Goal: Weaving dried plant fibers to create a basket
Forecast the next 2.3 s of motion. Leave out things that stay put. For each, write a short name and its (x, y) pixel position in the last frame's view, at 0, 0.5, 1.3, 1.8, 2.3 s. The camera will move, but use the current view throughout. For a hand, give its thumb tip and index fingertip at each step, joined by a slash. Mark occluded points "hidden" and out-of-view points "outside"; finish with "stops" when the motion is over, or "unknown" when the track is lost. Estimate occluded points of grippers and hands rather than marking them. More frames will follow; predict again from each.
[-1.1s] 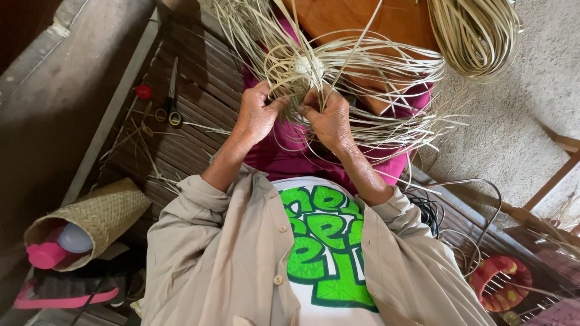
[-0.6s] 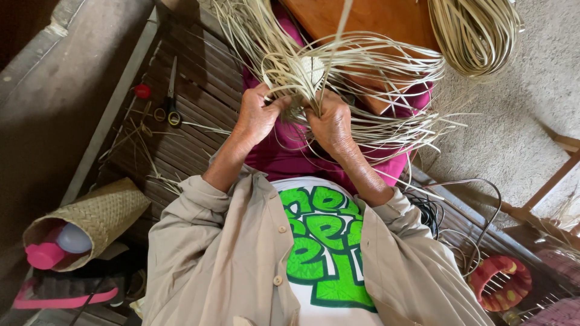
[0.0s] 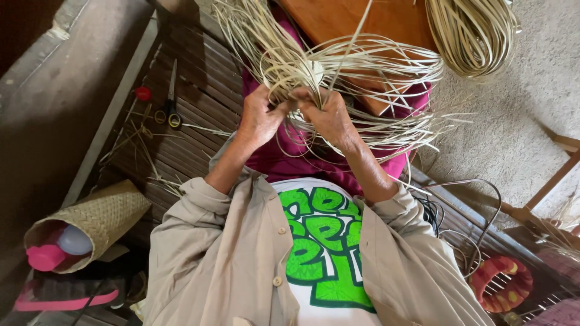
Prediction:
partly woven fiber basket with loose strands: (300, 80) (297, 80) (289, 84) (293, 81) (292, 78)
left hand: (294, 102)/(290, 95) (293, 97)/(291, 89) (280, 99)/(282, 93) (293, 101)/(289, 94) (287, 97)/(286, 91)
right hand: (299, 108)/(292, 99) (288, 97)/(288, 95) (279, 121)/(285, 113) (297, 114)/(297, 104) (294, 101)/(296, 107)

